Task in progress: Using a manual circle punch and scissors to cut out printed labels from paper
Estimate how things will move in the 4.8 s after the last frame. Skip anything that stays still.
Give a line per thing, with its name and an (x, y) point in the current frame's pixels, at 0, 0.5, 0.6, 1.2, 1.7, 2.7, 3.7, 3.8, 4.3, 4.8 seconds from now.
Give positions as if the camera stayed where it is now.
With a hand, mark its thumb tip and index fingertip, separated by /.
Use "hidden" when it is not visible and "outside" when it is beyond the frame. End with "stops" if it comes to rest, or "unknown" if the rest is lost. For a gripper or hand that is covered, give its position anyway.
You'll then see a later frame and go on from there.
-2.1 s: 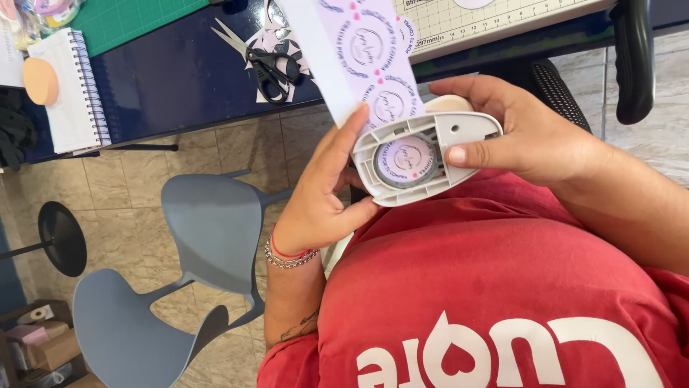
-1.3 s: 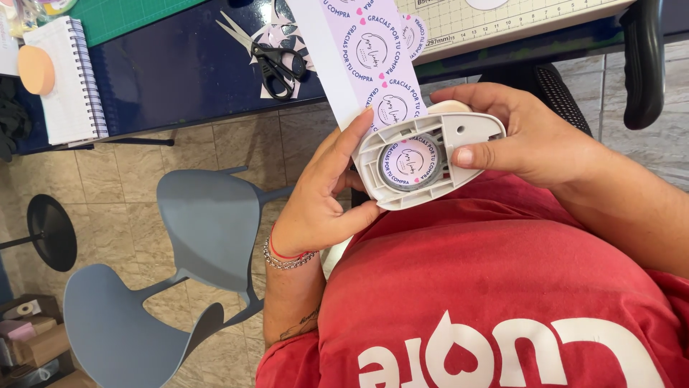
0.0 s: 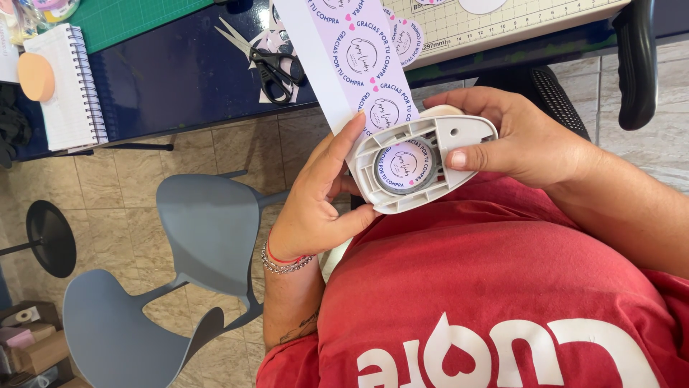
pink and white circle punch: (421, 164) (419, 163) (419, 163) (419, 161) (419, 162) (416, 156) (388, 72) (396, 22) outside outside
paper strip of printed labels: (353, 67) (352, 67) (352, 67) (347, 59) (347, 61) (345, 55) outside outside outside outside
left hand: (375, 205)/(361, 121) (376, 202)/(361, 121) (376, 204)/(362, 122) (376, 203)/(360, 119) (377, 204)/(360, 120) (381, 206)/(342, 108) (409, 110)/(368, 43) (421, 76)/(378, 2) outside outside
right hand: (451, 162)/(426, 108) (449, 162)/(425, 110) (449, 163)/(425, 109) (448, 161)/(422, 108) (449, 160)/(423, 108) (445, 155)/(426, 102) (413, 91)/(424, 18) (419, 49)/outside outside outside

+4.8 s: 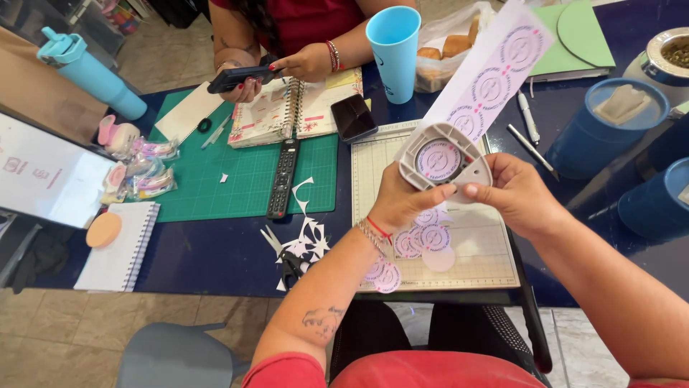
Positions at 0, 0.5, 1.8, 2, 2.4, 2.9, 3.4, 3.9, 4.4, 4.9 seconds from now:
pink and white circle punch: (445, 164) (476, 118) (442, 172) (438, 176) (440, 186) (438, 183) (443, 175) (446, 172) (446, 170) (455, 161)
paper strip of printed labels: (481, 92) (455, 86) (431, 141) (426, 129) (426, 149) (421, 145) (432, 138) (435, 135) (433, 132) (454, 122)
left hand: (460, 191)/(444, 145) (413, 150)/(401, 125) (399, 151)/(407, 145) (394, 159)/(405, 156) (393, 165)/(401, 162) (383, 170)/(385, 155) (393, 173)/(400, 152) (398, 173)/(398, 162) (397, 171)/(393, 160) (412, 183)/(400, 152)
right hand: (459, 192)/(465, 172) (488, 142)/(510, 117) (450, 177)/(471, 153) (438, 182)/(457, 157) (443, 190)/(460, 163) (449, 191)/(462, 170) (454, 181)/(472, 164) (455, 174)/(478, 156) (454, 174)/(472, 140) (463, 165)/(485, 135)

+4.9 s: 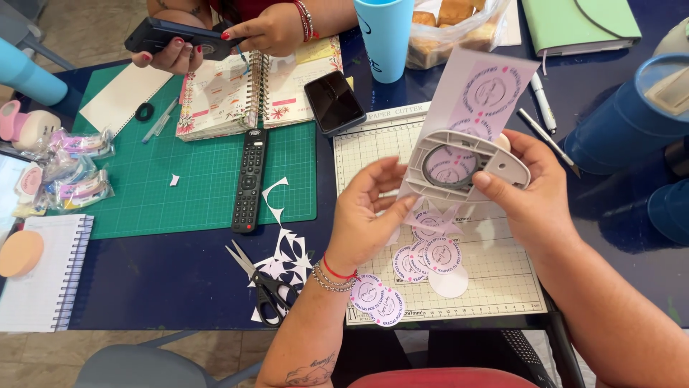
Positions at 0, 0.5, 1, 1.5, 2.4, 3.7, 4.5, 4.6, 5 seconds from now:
pink and white circle punch: (465, 168) (474, 155) (487, 145) (472, 157) (455, 171) stops
paper strip of printed labels: (468, 121) (429, 204) (445, 149) (462, 139) (465, 120) stops
left hand: (415, 202)/(398, 160) (417, 206)/(393, 179) (408, 203)/(396, 180) (410, 202)/(412, 161) (399, 186)/(398, 174) stops
right hand: (479, 177)/(502, 134) (490, 169)/(507, 135) (503, 157)/(503, 129) (489, 167)/(503, 137) (470, 184)/(490, 146) (473, 183)/(485, 150) stops

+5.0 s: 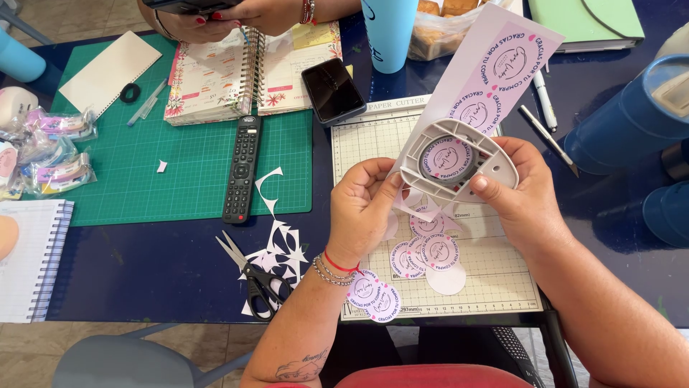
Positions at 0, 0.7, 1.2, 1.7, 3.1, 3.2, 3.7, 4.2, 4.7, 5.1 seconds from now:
pink and white circle punch: (458, 163) (458, 164) (457, 164) (456, 164) (455, 164) (455, 165) (455, 164) (482, 164) hidden hidden
paper strip of printed labels: (470, 110) (470, 111) (470, 111) (469, 111) (469, 112) (469, 112) (465, 111) (448, 116) (528, 50) (549, 61)
left hand: (400, 180)/(399, 166) (398, 179)/(399, 166) (400, 180)/(399, 166) (400, 179)/(399, 166) (400, 176)/(398, 165) (399, 176)/(397, 165) (399, 177)/(397, 165) (530, 239)/(545, 211) (589, 170)/(557, 155) (555, 187)/(533, 169)
right hand: (474, 180)/(489, 145) (474, 181)/(489, 146) (474, 181)/(489, 145) (473, 182)/(489, 146) (467, 180)/(488, 144) (466, 181)/(488, 145) (463, 181)/(482, 143) (467, 188)/(519, 132) (549, 162)/(676, 108) (536, 183)/(639, 120)

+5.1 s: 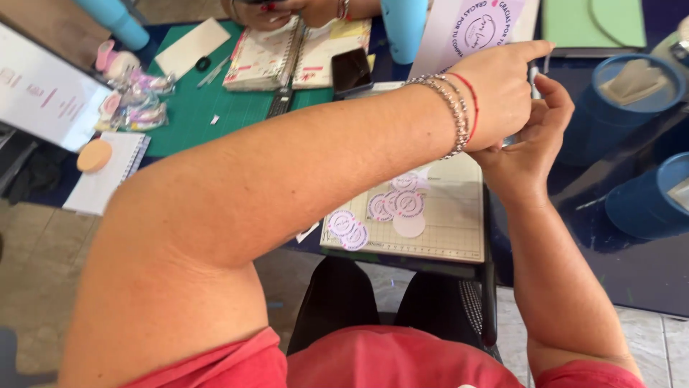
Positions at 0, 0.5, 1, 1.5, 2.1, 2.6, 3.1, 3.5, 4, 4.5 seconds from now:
pink and white circle punch: hidden hidden (417, 139) (413, 138) (422, 134) (424, 138) (421, 147) (428, 137) (431, 134) (441, 125)
paper strip of printed labels: (472, 34) (415, 71) (364, 151) (363, 133) (412, 88) (419, 100) (392, 97) (390, 106) (348, 88) (382, 118)
round punched paper label: hidden hidden hidden (383, 163) hidden hidden (367, 189) stops
left hand: (487, 141)/(475, 128) (451, 151)/(452, 146) (378, 195)/(356, 170) (373, 173)/(367, 166) (351, 126)/(361, 106) (374, 110)/(382, 100) (357, 121)/(363, 112) (357, 120)/(364, 113) (322, 104)/(328, 94) (359, 119)/(364, 110)
right hand: (465, 131)/(538, 84) (438, 153)/(496, 111) (415, 172)/(478, 120) (412, 166)/(475, 119) (434, 139)/(464, 123) (425, 143)/(441, 133) (434, 151)/(445, 133) (443, 141)/(453, 125) (448, 137)/(458, 133) (460, 128)/(469, 124)

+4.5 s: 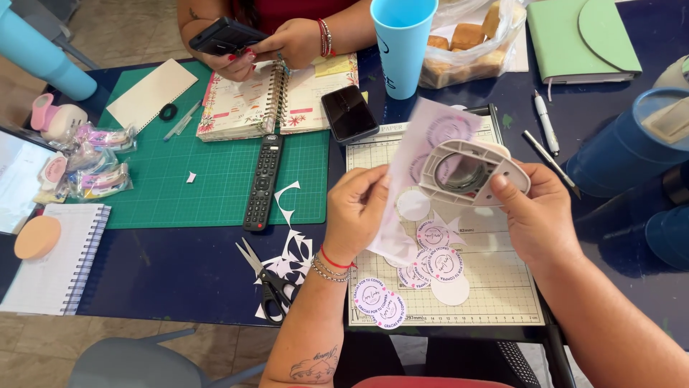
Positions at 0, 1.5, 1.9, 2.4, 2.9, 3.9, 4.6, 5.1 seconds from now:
pink and white circle punch: (472, 174) (456, 185) stops
paper strip of printed labels: (415, 178) (440, 170) stops
left hand: (388, 182)/(390, 169) (399, 185)/(405, 175) stops
right hand: (499, 179)/(503, 170) (475, 189)/(482, 162) (477, 190)/(481, 163) (474, 192)/(482, 163) (472, 195)/(480, 166) stops

